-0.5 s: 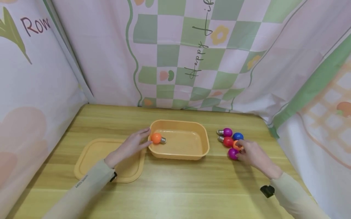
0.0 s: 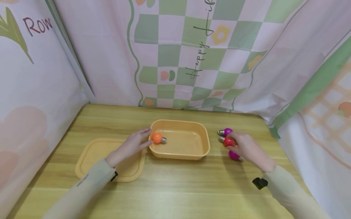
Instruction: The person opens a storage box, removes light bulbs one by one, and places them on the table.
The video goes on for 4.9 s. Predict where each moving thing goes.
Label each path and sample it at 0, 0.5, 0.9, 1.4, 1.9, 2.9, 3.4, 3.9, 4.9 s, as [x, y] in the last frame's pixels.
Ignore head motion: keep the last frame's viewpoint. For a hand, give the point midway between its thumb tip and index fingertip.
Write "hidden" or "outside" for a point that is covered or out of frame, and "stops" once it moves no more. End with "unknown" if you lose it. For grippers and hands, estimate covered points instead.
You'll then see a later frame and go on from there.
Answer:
orange light bulb: [158, 138] [158, 138] [158, 138] [158, 138] [158, 138] [156, 138] [156, 138] [162, 138] [187, 128]
right hand: [234, 143] [214, 137] [201, 132] [184, 131] [174, 131] [165, 138] [166, 137] [171, 138] [195, 130]

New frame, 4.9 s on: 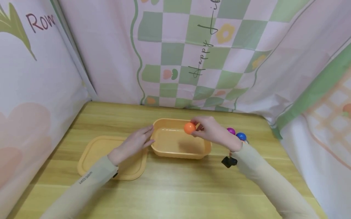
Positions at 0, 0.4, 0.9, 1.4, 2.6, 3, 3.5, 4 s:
orange light bulb: [190, 128] [206, 127] [220, 134] [230, 148] [237, 161] [237, 161] [236, 161] hidden
right hand: [198, 130] [214, 128] [228, 136] [239, 149] [244, 161] stops

